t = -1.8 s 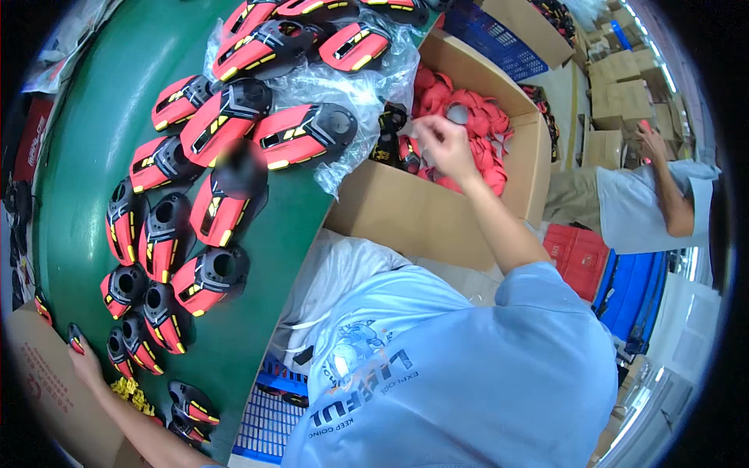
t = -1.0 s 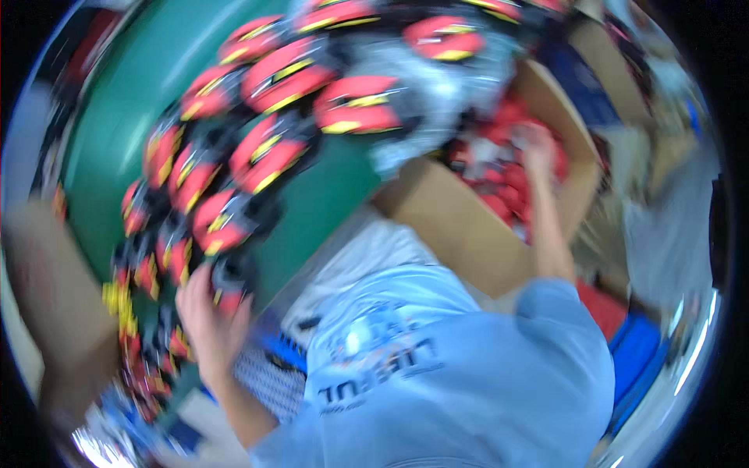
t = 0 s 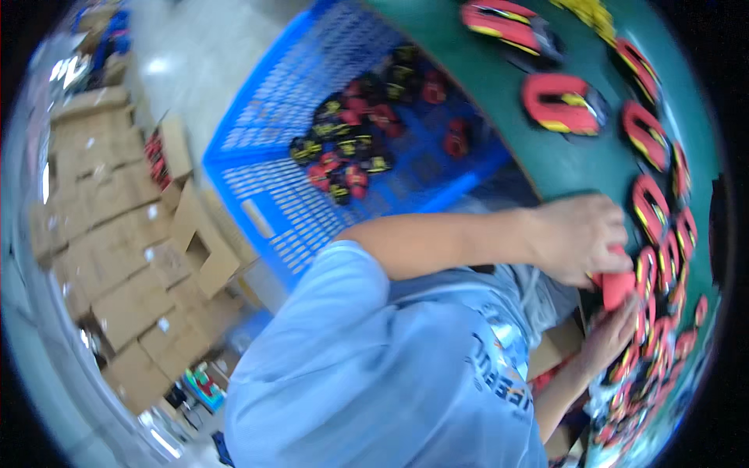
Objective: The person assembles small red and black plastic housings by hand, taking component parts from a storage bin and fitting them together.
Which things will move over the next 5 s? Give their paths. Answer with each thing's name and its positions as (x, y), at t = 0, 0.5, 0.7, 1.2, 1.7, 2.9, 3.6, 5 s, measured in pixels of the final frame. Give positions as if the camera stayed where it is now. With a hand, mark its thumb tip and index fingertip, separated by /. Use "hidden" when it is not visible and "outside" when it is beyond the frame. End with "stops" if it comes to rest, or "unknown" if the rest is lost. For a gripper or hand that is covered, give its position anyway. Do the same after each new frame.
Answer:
red and black plastic housing: (602, 271) (580, 237) (579, 243) (563, 219) (573, 230) (576, 222) (569, 216) hidden
red plastic cap: (618, 285) (591, 269) (597, 267) (574, 246) (587, 253) (590, 243) (588, 239) hidden
left hand: (584, 280)/(615, 260) (558, 260)/(604, 229) (558, 261)/(601, 228) (548, 226)/(595, 200) (549, 246)/(607, 217) (565, 253)/(611, 218) (563, 251)/(599, 218) (550, 225)/(602, 215)
right hand: (627, 291)/(623, 281) (609, 262)/(610, 247) (614, 252)/(618, 240) (556, 260)/(591, 229) (561, 271)/(603, 231) (572, 263)/(603, 233) (689, 327)/(654, 324) (559, 391)/(554, 385)

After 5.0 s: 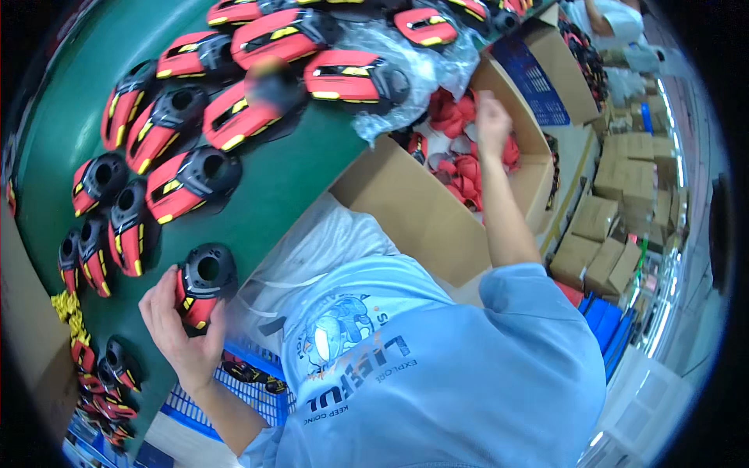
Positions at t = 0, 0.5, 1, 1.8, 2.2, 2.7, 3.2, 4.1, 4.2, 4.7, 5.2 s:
red and black plastic housing: (204, 287) (213, 270) (199, 290) (193, 309) (196, 310) (193, 305) (194, 300) (191, 300) (192, 297) (193, 293) (202, 324)
red plastic cap: hidden hidden (500, 91) (207, 281) (202, 288) (197, 277) (194, 282) (196, 279) (199, 276) (199, 272) (207, 301)
left hand: (213, 308)/(173, 275) (232, 287)/(183, 257) (218, 302)/(169, 279) (217, 311)/(164, 296) (220, 313)/(166, 293) (220, 307)/(164, 286) (216, 291)/(172, 280) (222, 293)/(169, 274) (223, 290)/(171, 271) (221, 288)/(168, 272) (232, 322)/(167, 309)
right hand: (478, 99)/(472, 107) (444, 157)/(449, 150) (502, 95)/(502, 86) (183, 254)/(180, 256) (196, 270)/(175, 279) (224, 287)/(179, 272) (118, 314)/(164, 310) (214, 294)/(174, 268) (185, 302)/(167, 271) (51, 286)/(119, 305) (223, 322)/(213, 294)

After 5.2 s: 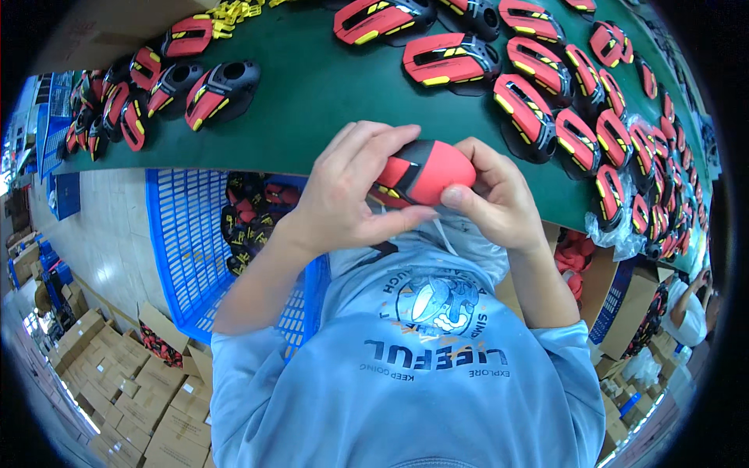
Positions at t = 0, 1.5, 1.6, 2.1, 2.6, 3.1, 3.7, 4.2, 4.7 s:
red and black plastic housing: (403, 174) (374, 210) (365, 213) (392, 257) (404, 271) hidden hidden hidden hidden
red plastic cap: (446, 172) (378, 156) (367, 156) (410, 238) (419, 255) hidden hidden hidden hidden
red and black plastic housing: hidden hidden hidden hidden hidden hidden outside outside (357, 78)
left hand: (424, 206)/(416, 129) (344, 167)/(388, 137) (324, 165)/(389, 148) (400, 243)/(408, 203) (420, 253)/(418, 244) (233, 236)/(222, 228) outside outside (322, 103)/(345, 43)
right hand: (436, 199)/(440, 172) (683, 287)/(606, 345) (653, 327)/(588, 342) (417, 273)/(404, 208) (423, 280)/(421, 234) (410, 290)/(395, 263) (474, 210)/(489, 192) (475, 208)/(484, 195) (547, 256)/(551, 256)

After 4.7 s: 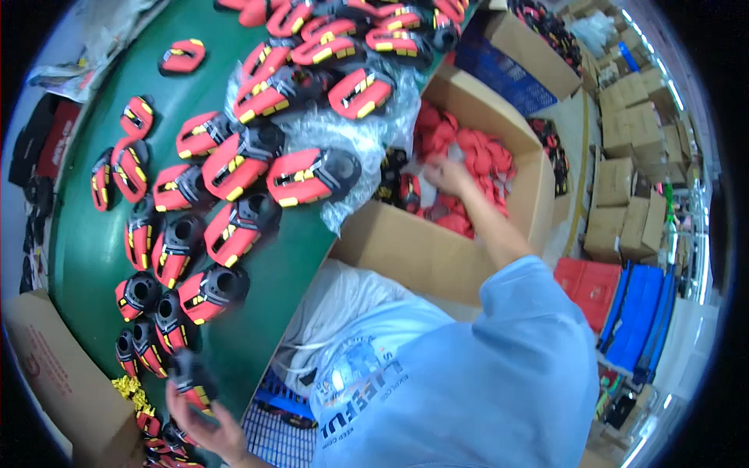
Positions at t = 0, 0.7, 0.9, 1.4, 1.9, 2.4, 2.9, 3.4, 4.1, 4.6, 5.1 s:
red and black plastic housing: (192, 381) (220, 352) (218, 351) (219, 353) (217, 360) (224, 360) (229, 360) (236, 367) (236, 359) (235, 365) (238, 366)
red plastic cap: hidden hidden hidden (445, 181) (238, 389) (274, 378) (225, 354) (236, 349) stops
left hand: (205, 403)/(171, 392) (239, 355)/(197, 345) (236, 354)/(195, 345) (235, 354)/(196, 346) (240, 381)/(226, 362) (280, 383)/(275, 382) (251, 364)/(201, 355) (257, 369)/(211, 359) (263, 359)/(212, 347) (263, 353)/(217, 344) (260, 357)/(219, 351)
right hand: (424, 171)/(428, 161) (436, 228)/(440, 213) (435, 214)/(449, 208) (444, 171)/(440, 170) (256, 387)/(227, 375) (296, 382)/(257, 377) (245, 366)/(203, 346) (254, 356)/(217, 341) (256, 352)/(226, 341) (245, 351)/(224, 346) (166, 389)/(211, 387)

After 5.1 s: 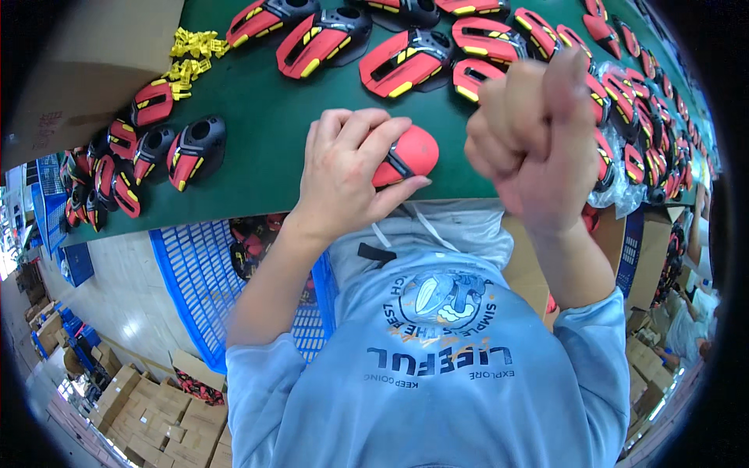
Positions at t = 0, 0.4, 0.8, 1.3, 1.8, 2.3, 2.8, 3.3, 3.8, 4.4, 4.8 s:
red and black plastic housing: (384, 159) (240, 267) hidden hidden hidden hidden hidden hidden hidden hidden hidden
red plastic cap: (418, 151) (248, 249) hidden hidden hidden hidden hidden hidden hidden hidden hidden
red and black plastic housing: hidden hidden hidden outside (360, 143) (404, 170) (403, 170) (402, 169) (406, 167) (407, 164) (414, 150)
red plastic cap: hidden hidden hidden hidden hidden (479, 176) (479, 180) (447, 158) (452, 160) (442, 159) (449, 146)
left hand: (414, 180)/(402, 127) (254, 277)/(215, 240) outside outside (343, 174)/(353, 109) (391, 193)/(401, 133) (392, 199)/(411, 142) (394, 198)/(410, 139) (398, 197)/(408, 130) (420, 195)/(421, 126) (436, 172)/(432, 121)
right hand: (547, 87)/(511, 150) (420, 212)/(449, 214) (456, 245)/(473, 236) (538, 257)/(541, 254) (576, 251)/(578, 241) (495, 180)/(484, 162) (454, 175)/(455, 156) (429, 193)/(431, 128) (449, 197)/(443, 134) (443, 186)/(442, 142) (508, 126)/(489, 122)

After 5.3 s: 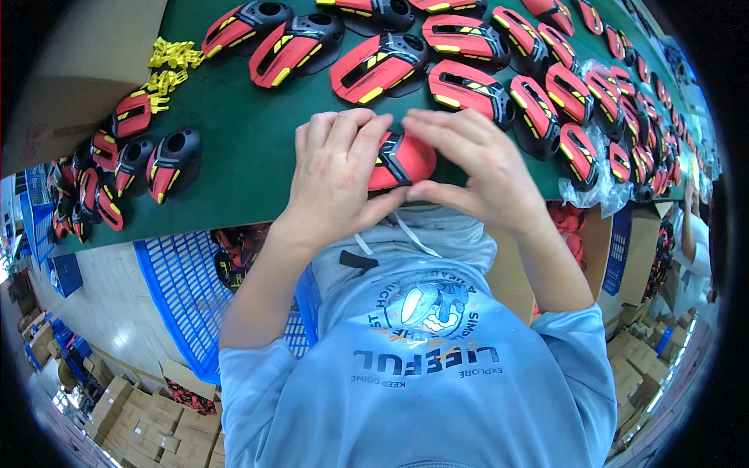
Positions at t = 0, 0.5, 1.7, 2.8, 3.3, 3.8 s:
red and black plastic housing: (384, 161) (381, 159) (385, 157) (386, 158) (363, 168) (357, 155)
left hand: (402, 185)/(385, 117) (400, 185)/(387, 117) (411, 184)/(400, 123) (416, 178)/(387, 122) (388, 169)/(387, 129) (365, 151)/(369, 108)
right hand: (416, 186)/(412, 128) (417, 185)/(404, 130) (429, 178)/(433, 131) (417, 83)/(429, 144) (417, 136)/(414, 139) (378, 146)/(391, 148)

